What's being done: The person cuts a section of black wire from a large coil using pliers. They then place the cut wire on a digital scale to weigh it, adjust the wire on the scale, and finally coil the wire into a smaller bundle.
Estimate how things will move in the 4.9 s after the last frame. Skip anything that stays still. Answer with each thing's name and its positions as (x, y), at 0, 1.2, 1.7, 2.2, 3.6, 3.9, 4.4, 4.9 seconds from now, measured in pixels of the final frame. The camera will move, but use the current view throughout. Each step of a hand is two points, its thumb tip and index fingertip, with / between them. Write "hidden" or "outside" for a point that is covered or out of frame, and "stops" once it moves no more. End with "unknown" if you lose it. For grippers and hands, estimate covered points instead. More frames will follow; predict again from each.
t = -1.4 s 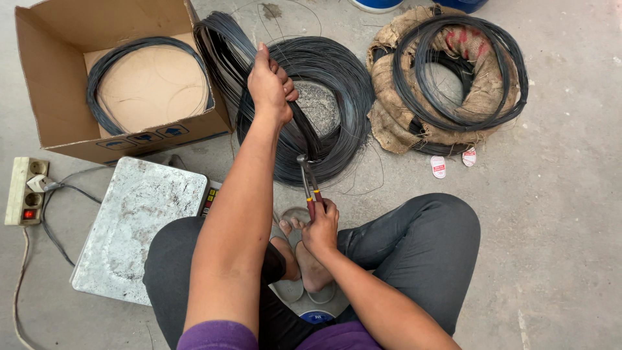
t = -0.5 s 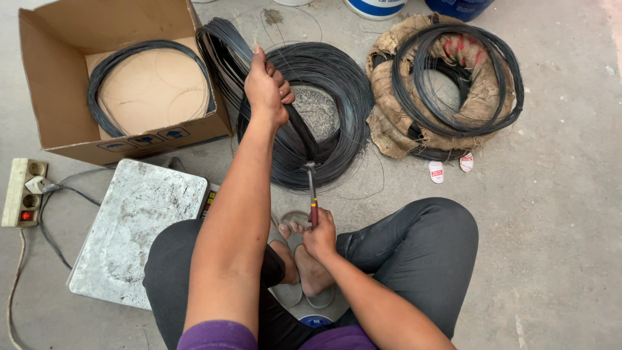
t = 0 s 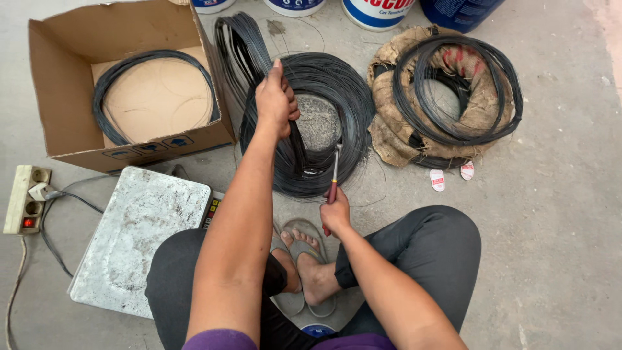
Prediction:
red-handled pliers: (333, 185) (324, 146) stops
small coil of black wire: (260, 89) (277, 91) (230, 98) (118, 180) (150, 238) (143, 243) stops
left hand: (278, 60)/(277, 89) (298, 65)/(293, 96) (226, 71)/(226, 112) (24, 200)/(64, 236) (195, 282)/(204, 283) (193, 277)/(204, 277) (182, 285)/(196, 291) (193, 280)/(204, 288)
right hand: (327, 208)/(326, 198) (285, 160)/(290, 161) (200, 186)/(208, 206) (111, 293)/(131, 295) (222, 255)/(227, 251) (207, 273)/(207, 265) (200, 234)/(238, 217) (189, 247)/(228, 237)

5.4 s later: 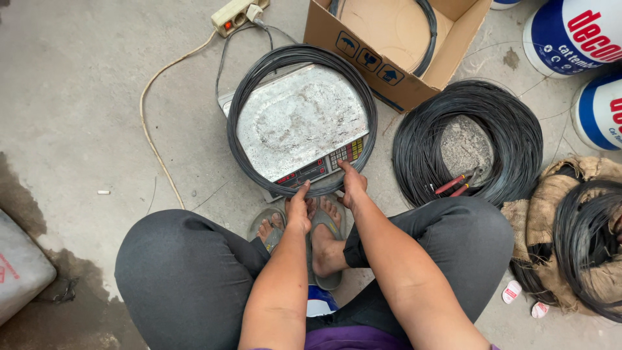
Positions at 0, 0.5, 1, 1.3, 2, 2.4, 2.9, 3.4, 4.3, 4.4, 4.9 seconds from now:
small coil of black wire: (302, 121) (302, 120) (303, 120) (304, 120) (300, 127) (258, 140) (243, 78) (229, 83) (247, 58) (288, 63) (319, 75)
left hand: (310, 181)/(299, 192) (310, 179)/(300, 190) (300, 180)/(303, 189) (301, 178)/(307, 186) (294, 180)/(302, 184) (240, 197)/(247, 203) (238, 165)/(246, 172) (224, 163)/(226, 168) (305, 144)/(326, 186) (310, 131)/(306, 149) (368, 38)/(352, 44)
right hand: (336, 160)/(350, 175) (332, 157)/(348, 172) (333, 161)/(343, 171) (349, 157)/(343, 167) (356, 148)/(350, 162) (312, 142)/(311, 158) (309, 87)/(317, 115) (296, 82)/(311, 111) (314, 56)/(328, 80) (333, 61)/(343, 83) (334, 129)/(342, 137)

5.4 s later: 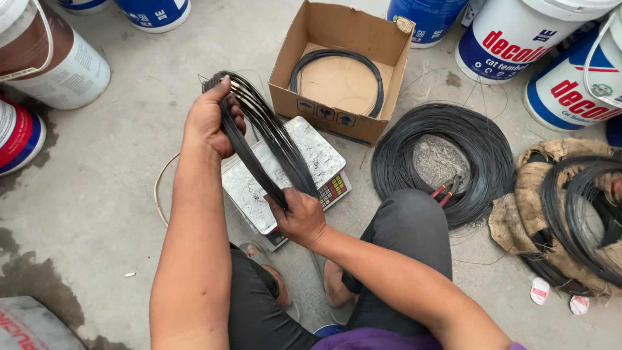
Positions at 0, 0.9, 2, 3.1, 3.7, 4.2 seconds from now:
small coil of black wire: (260, 142) (272, 154) (280, 158) (287, 153) (280, 163) (278, 161)
left hand: (231, 78)/(229, 96) (228, 93)/(267, 124) (289, 112)/(298, 133) (286, 141)/(279, 148) (289, 147)/(291, 111) (292, 145)/(296, 140)
right hand: (269, 198)/(284, 202) (275, 127)/(282, 113) (301, 99)/(296, 98) (288, 163)/(288, 162) (292, 143)/(295, 130) (292, 142)/(298, 131)

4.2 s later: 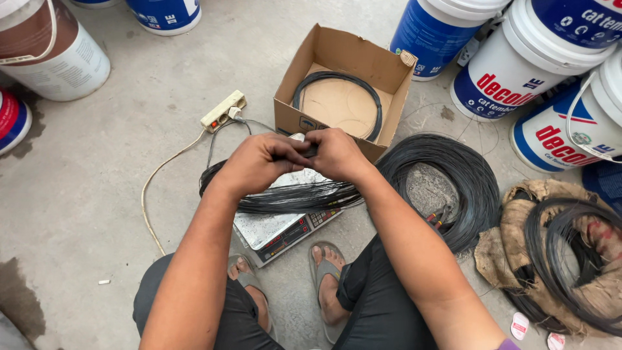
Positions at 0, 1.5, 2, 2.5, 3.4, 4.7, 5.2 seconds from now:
small coil of black wire: (287, 182) (289, 184) (287, 181) (293, 181) (263, 183) (283, 177) (275, 179)
left hand: (306, 168)/(310, 163) (303, 162)/(302, 160) (296, 161)/(296, 137) (304, 162)/(308, 148) (262, 168)/(255, 134) (298, 169)/(297, 155) (290, 168)/(279, 162)
right hand: (302, 163)/(308, 152) (319, 169)/(307, 160) (304, 167)/(305, 156) (315, 164)/(311, 149) (302, 164)/(314, 158) (309, 162)/(307, 135) (307, 155)/(314, 148)

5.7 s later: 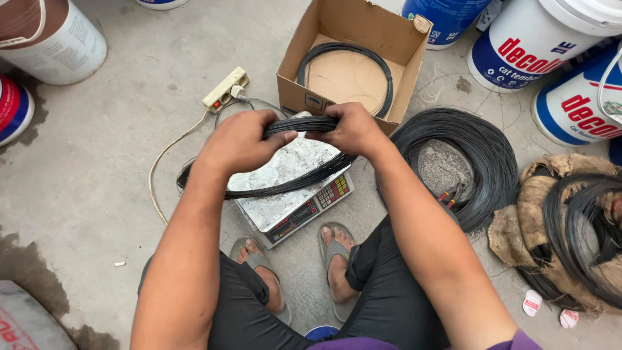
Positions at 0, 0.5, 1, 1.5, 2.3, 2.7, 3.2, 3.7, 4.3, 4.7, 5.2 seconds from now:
small coil of black wire: (267, 158) (238, 164) (140, 234) (153, 296) (183, 321) (196, 316) (162, 309) (149, 310) (178, 305) (174, 301) (169, 302)
left hand: (291, 137)/(277, 135) (250, 144)/(229, 150) (124, 214)/(111, 230) (96, 272)/(100, 288) (125, 288)/(136, 294) (133, 289)/(143, 297) (96, 298)/(109, 309) (88, 287)/(97, 301) (125, 273)/(136, 284) (132, 265)/(144, 278) (130, 265)/(142, 277)
right hand: (311, 137)/(324, 130) (278, 133)/(291, 127) (166, 182)/(174, 174) (138, 254)/(156, 243) (161, 274)/(169, 266) (171, 276)/(181, 265) (136, 270)/(142, 255) (138, 258)/(149, 250) (149, 265)/(166, 246) (198, 227)/(207, 226) (184, 218)/(188, 216)

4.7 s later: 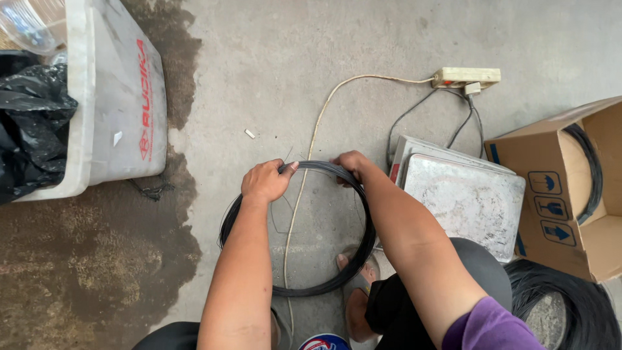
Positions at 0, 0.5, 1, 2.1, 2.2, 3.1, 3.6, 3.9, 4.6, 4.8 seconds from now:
small coil of black wire: (297, 227) (298, 228) (348, 261) outside outside outside outside outside (620, 236) outside
digital scale: (457, 202) (457, 202) (457, 202) (457, 202) (457, 202) (445, 213) (419, 200) (412, 185) (420, 191) (421, 192)
short thin wire scrap: hidden (339, 148) (414, 134) hidden hidden hidden hidden hidden hidden hidden
left hand: (295, 164)/(283, 178) (298, 165)/(288, 179) (371, 211)/(345, 219) outside outside outside outside outside outside/(612, 220) outside/(614, 224)
right hand: (330, 162)/(334, 166) (330, 145)/(333, 145) (414, 132)/(416, 131) (572, 245)/(556, 231) (531, 250)/(529, 244) (488, 237)/(507, 238) (469, 227)/(485, 224) (455, 220)/(467, 220) (475, 228)/(480, 229) (472, 228)/(478, 231)

